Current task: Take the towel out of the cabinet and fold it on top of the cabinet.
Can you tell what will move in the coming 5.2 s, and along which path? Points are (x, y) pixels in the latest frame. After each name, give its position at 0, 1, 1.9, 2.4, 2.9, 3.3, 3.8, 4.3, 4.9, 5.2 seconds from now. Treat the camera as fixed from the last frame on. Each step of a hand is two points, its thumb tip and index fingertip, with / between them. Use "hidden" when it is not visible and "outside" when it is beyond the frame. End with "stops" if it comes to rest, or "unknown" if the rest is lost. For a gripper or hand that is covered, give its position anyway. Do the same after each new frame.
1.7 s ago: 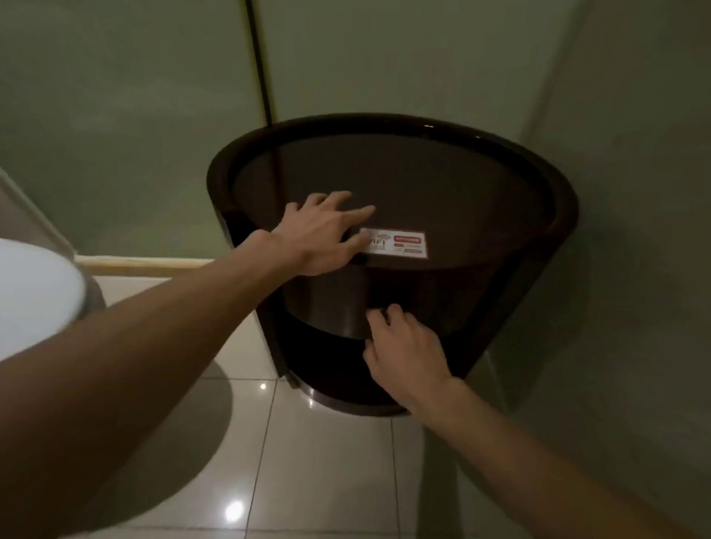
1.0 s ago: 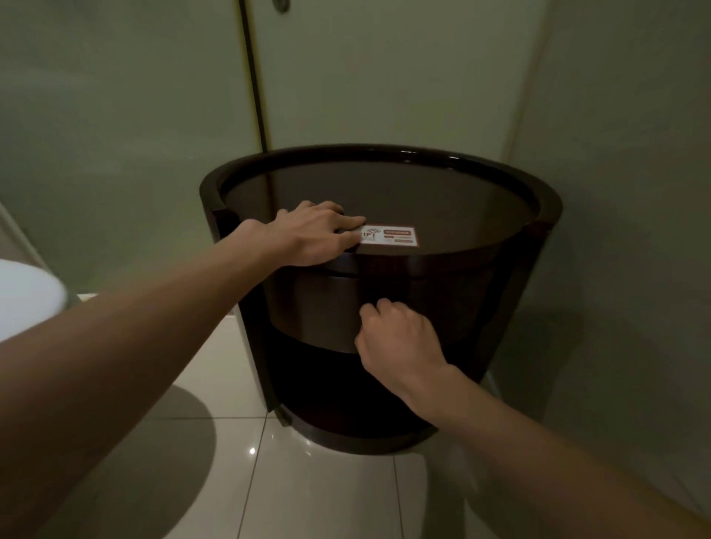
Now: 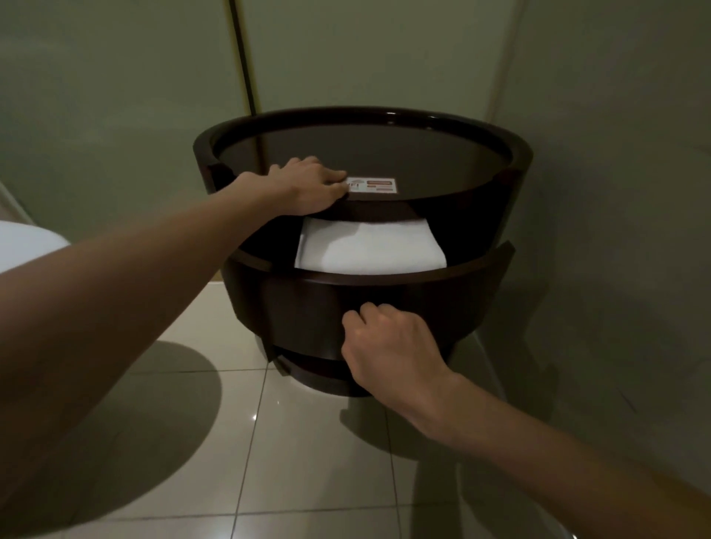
dark wooden curved drawer: (367, 298) (367, 328) stops
white folded towel: (369, 247) (369, 247) (373, 266) (386, 229) (369, 167) (365, 41) (355, 150) (360, 146) (363, 143) (363, 139)
left hand: (347, 185)/(343, 173) (338, 189)/(345, 174) (353, 281)/(358, 243) (349, 234)/(364, 204) (342, 120)/(353, 92) outside (345, 182)/(346, 140) (351, 158)/(359, 129) (354, 162)/(368, 140) (350, 158)/(364, 134)
right hand: (358, 350)/(361, 349) (351, 303)/(351, 305) (368, 276)/(355, 261) (369, 219)/(355, 208) (401, 146)/(400, 125) (402, 5)/outside (380, 175)/(371, 144) (378, 171)/(371, 132) (377, 163)/(367, 148) (377, 170)/(371, 142)

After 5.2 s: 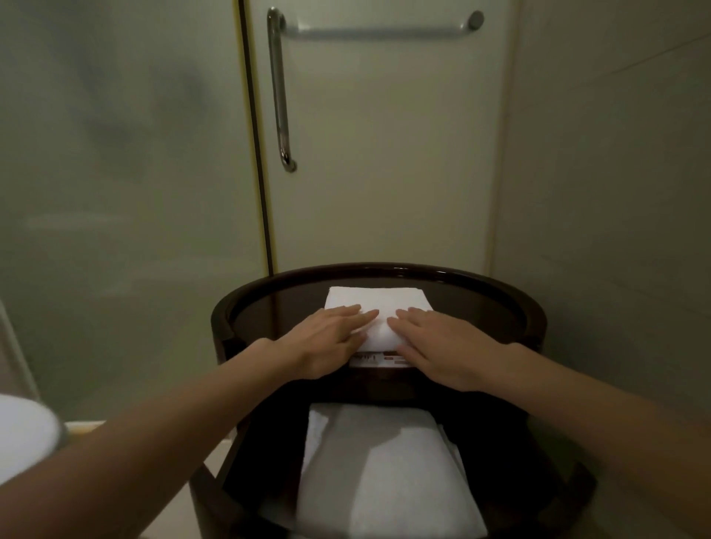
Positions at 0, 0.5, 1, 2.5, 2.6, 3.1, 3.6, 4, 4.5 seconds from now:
white folded towel: (383, 471) (383, 471) (384, 474) (381, 419) (386, 417) (379, 385) (371, 273) (372, 213) (377, 291)
left hand: (366, 331)/(378, 306) (371, 412)/(375, 401) (364, 520)/(374, 459) (361, 415)/(366, 392) (362, 409)/(370, 388) (348, 345)/(342, 323) (331, 241)/(333, 211) (339, 214)/(344, 186) (354, 314)/(361, 274)
right hand: (394, 343)/(385, 313) (398, 436)/(380, 393) (415, 531)/(386, 480) (407, 455)/(389, 384) (414, 435)/(397, 385) (404, 342)/(405, 331) (397, 226)/(402, 215) (398, 198)/(392, 182) (412, 308)/(397, 282)

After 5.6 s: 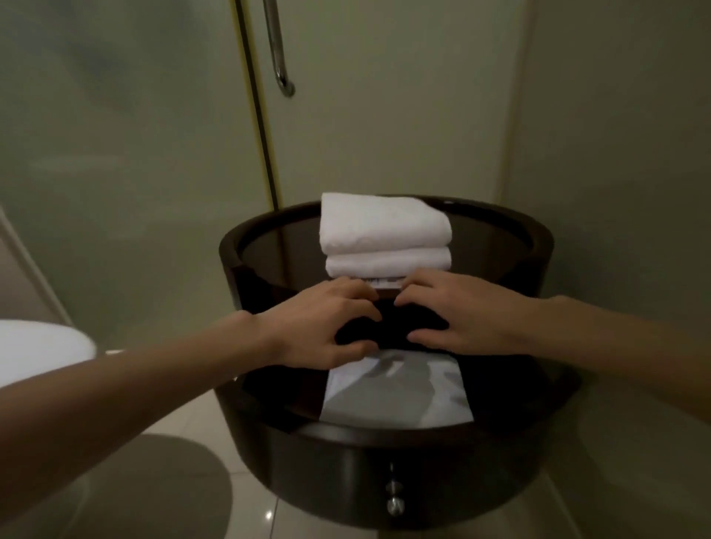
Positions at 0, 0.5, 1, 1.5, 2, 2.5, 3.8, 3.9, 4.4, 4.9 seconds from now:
white folded towel: (397, 390) (397, 390) (397, 390) (397, 390) (397, 390) (395, 428) (399, 370) (394, 369) (373, 285) (366, 171)
left hand: (377, 342)/(385, 316) (376, 381)/(384, 347) (378, 412)/(385, 354) (379, 456)/(393, 382) (361, 434)/(375, 381) (365, 446)/(388, 392) (362, 354)/(365, 323) (360, 332)/(364, 311) (337, 258)/(357, 221) (317, 135)/(332, 109)
right hand: (402, 333)/(386, 298) (399, 377)/(379, 345) (399, 409)/(378, 366) (403, 461)/(374, 400) (420, 470)/(383, 427) (422, 466)/(389, 395) (398, 332)/(383, 312) (397, 319)/(381, 295) (393, 240)/(391, 227) (397, 119)/(402, 107)

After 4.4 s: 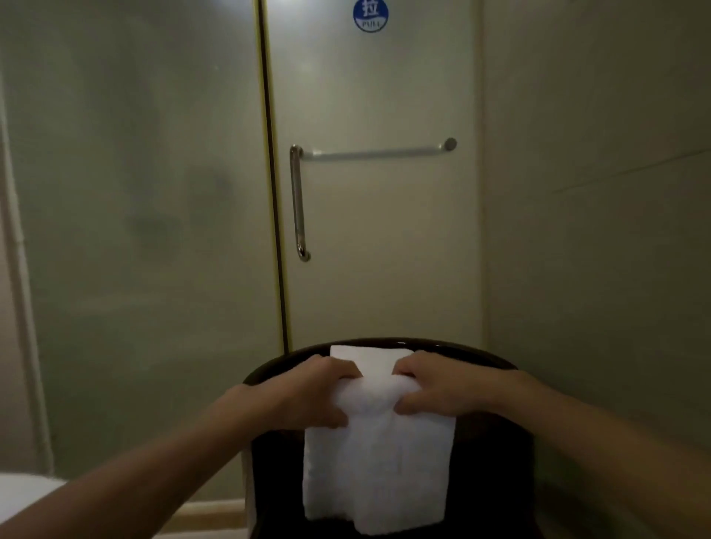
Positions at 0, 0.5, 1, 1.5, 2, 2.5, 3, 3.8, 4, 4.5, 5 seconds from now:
white folded towel: (378, 453) (370, 353) (373, 306) (380, 352) (380, 341) (383, 350) stops
left hand: (346, 418)/(363, 384) (333, 319)/(344, 300) (348, 288)/(356, 267) (362, 385)/(370, 338) (354, 354)/(372, 322) (368, 382)/(370, 340) (371, 414)/(377, 365) (377, 426)/(381, 370) (378, 426)/(381, 370) (379, 426)/(383, 371) (373, 415)/(382, 370)
right hand: (391, 404)/(390, 390) (390, 310)/(393, 304) (395, 275)/(393, 267) (410, 370)/(403, 354) (406, 354)/(396, 336) (400, 382)/(397, 352) (408, 417)/(396, 372) outside outside outside outside

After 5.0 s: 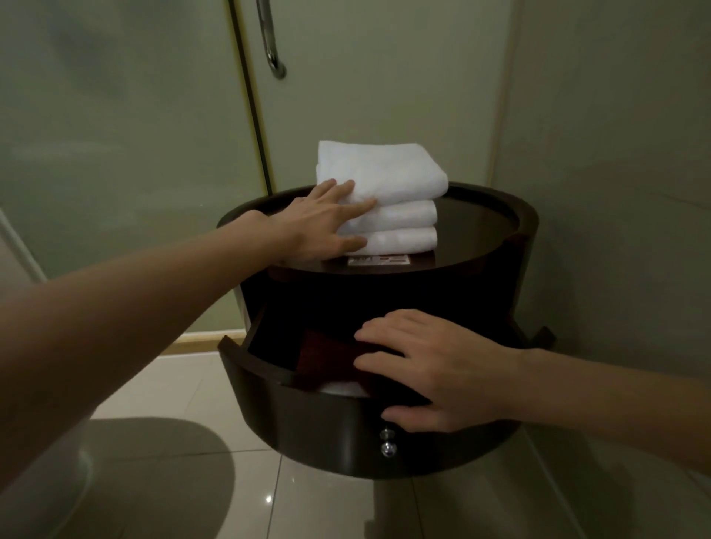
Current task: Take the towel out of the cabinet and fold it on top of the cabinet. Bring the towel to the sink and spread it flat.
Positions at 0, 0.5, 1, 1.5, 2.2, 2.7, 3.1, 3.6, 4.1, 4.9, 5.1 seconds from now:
dark wooden curved drawer: (380, 398) (376, 350) (377, 336) (373, 324) (379, 318) stops
white folded towel: (389, 241) (389, 241) (389, 241) (389, 241) (389, 241) (376, 238) (377, 220) (369, 219) (364, 208) outside hidden
white folded towel: (390, 216) (390, 216) (390, 216) (390, 216) (390, 216) (377, 215) (376, 196) (372, 197) (366, 184) outside outside
white folded towel: (381, 172) (381, 172) (381, 172) (381, 172) (381, 172) (380, 169) (380, 159) (371, 163) (365, 155) outside outside
left hand: (363, 238)/(374, 192) (357, 239)/(372, 192) (359, 233)/(371, 196) (352, 238)/(372, 196) (341, 247)/(368, 188) (350, 247)/(372, 171) (364, 219)/(367, 154) (354, 222)/(366, 143) (355, 211)/(355, 136) outside unknown
right hand: (382, 408)/(359, 355) (377, 344)/(372, 271) (377, 329)/(379, 267) (380, 320)/(375, 273) (377, 317)/(376, 285) (392, 236)/(389, 167) (383, 232)/(393, 150) (382, 219)/(380, 169) (370, 208)/(370, 151) outside outside

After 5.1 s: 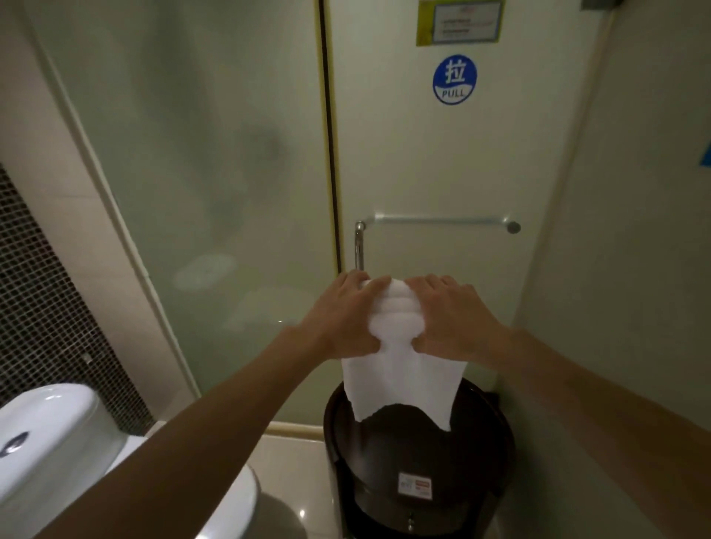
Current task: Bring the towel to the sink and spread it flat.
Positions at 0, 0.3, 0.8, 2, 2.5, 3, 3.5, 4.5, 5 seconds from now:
white folded towel: (400, 369) (391, 375) (352, 391) (203, 382) outside outside hidden hidden hidden
white folded towel: (397, 307) (384, 301) (346, 311) (152, 338) outside hidden hidden hidden hidden
white folded towel: (397, 288) (385, 281) (347, 290) (146, 318) outside hidden hidden hidden hidden
left hand: (379, 339)/(386, 271) (366, 341)/(371, 265) (325, 356)/(334, 277) (163, 383)/(117, 327) outside unknown
right hand: (408, 335)/(405, 279) (400, 338)/(395, 277) (365, 351)/(361, 286) (200, 352)/(156, 323) (66, 530)/outside unknown

